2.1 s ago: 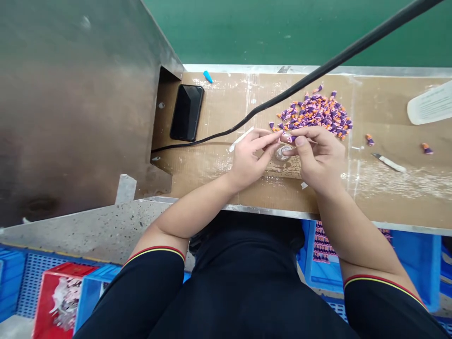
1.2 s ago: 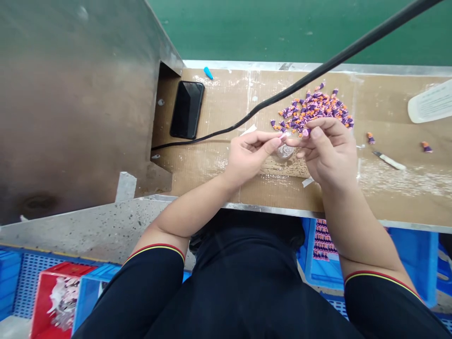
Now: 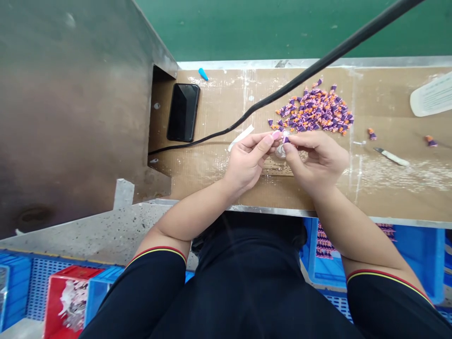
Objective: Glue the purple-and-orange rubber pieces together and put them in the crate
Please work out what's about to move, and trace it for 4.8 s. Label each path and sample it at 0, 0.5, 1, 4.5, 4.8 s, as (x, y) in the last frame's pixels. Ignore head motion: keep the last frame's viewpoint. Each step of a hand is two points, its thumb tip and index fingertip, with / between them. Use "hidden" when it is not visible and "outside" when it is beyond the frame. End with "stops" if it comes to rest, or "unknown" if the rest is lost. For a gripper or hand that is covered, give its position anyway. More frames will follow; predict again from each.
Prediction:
purple-and-orange rubber piece: hidden hidden hidden (302, 136) (315, 127)
small pink rubber piece: hidden hidden hidden (93, 250) (265, 147)
left hand: (279, 133)/(277, 135) (281, 141)/(279, 137) (280, 134)/(277, 140) (64, 252)/(109, 227) (274, 149)/(269, 147)
right hand: (284, 144)/(283, 143) (280, 145)/(279, 146) (281, 145)/(279, 147) (308, 135)/(302, 135) (315, 135)/(312, 127)

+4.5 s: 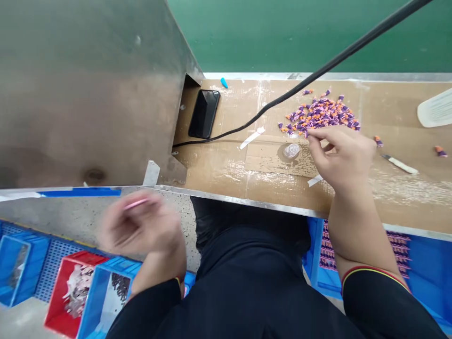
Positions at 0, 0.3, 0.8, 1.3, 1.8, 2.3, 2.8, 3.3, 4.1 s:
purple-and-orange rubber piece: (308, 135) (320, 127) (299, 133) (297, 134) (295, 137) stops
small pink rubber piece: (134, 204) (274, 141) (289, 127) (286, 131) (288, 134) (286, 133) (286, 136) (288, 140) (290, 140)
left hand: (121, 196)/(144, 193) (282, 140)/(278, 142) (295, 124)/(289, 128) (295, 131)/(292, 135) (293, 135)/(289, 134) (288, 130)/(284, 136) (288, 134)/(287, 137) (288, 140)/(293, 139) (287, 148)/(294, 137)
right hand: (314, 134)/(308, 134) (320, 134)/(318, 127) (301, 136)/(299, 135) (300, 137)/(298, 136) (296, 141)/(291, 137) (291, 141)/(289, 136) (289, 140)/(287, 138) (290, 140)/(285, 143) (292, 141)/(289, 140)

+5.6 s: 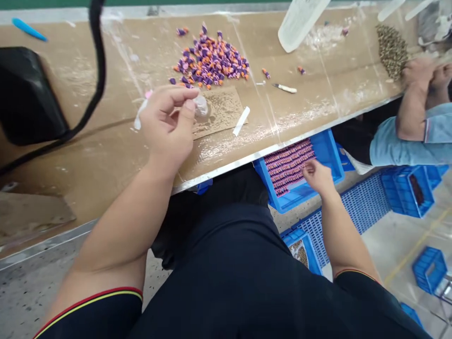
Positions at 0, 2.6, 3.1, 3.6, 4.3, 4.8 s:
right hand: (302, 169)/(299, 166) (202, 75)/(200, 79) (205, 78)/(193, 77) (193, 74)/(188, 78) (197, 91)/(200, 94) (201, 94)/(196, 101)

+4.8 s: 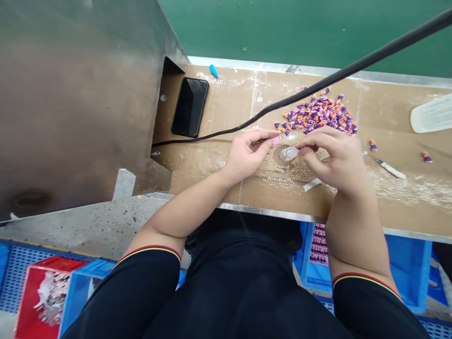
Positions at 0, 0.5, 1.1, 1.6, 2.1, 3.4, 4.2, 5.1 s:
purple-and-orange rubber piece: (297, 149) (294, 148) (327, 136) (296, 144) (286, 142) (288, 145) (353, 133) (348, 185)
small pink rubber piece: (275, 140) (273, 139) (274, 135) (275, 138) (280, 140) (284, 147) (344, 134) (346, 184)
left hand: (281, 141)/(282, 136) (277, 135)/(279, 134) (278, 135)/(279, 131) (281, 138)/(277, 136) (281, 139)/(281, 140) (286, 155)/(292, 149) (284, 162)/(289, 128) (277, 147)/(277, 132)
right hand: (300, 149)/(291, 151) (297, 148)/(289, 148) (323, 139)/(314, 134) (303, 144)/(293, 140) (284, 147)/(281, 147) (287, 149)/(283, 153) (337, 142)/(341, 135) (349, 187)/(348, 177)

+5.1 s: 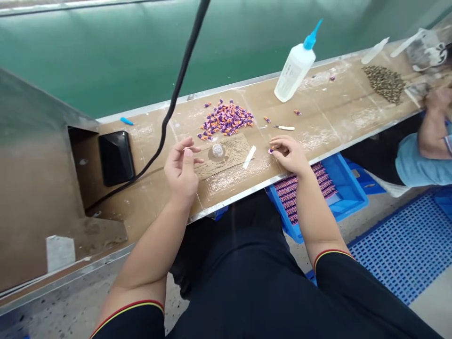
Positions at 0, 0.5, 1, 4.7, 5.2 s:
purple-and-orange rubber piece: (270, 151) (328, 173) hidden hidden hidden
small pink rubber piece: (269, 152) (329, 170) hidden hidden hidden
left hand: (190, 148)/(191, 140) (189, 150)/(191, 142) (206, 154)/(200, 145) (50, 270)/(65, 260) (207, 154)/(213, 150)
right hand: (271, 152)/(267, 146) (327, 165)/(317, 174) (311, 213)/(311, 215) (218, 143)/(213, 144) (216, 144)/(217, 145)

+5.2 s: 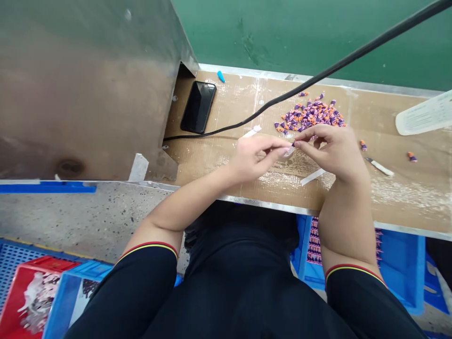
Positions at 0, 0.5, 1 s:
small pink rubber piece: (288, 149) (274, 135) (273, 138)
left hand: (286, 152)/(292, 149) (277, 131)/(275, 131) (280, 142)/(275, 134)
right hand: (294, 143)/(294, 144) (293, 145)/(293, 145) (297, 135)/(297, 135)

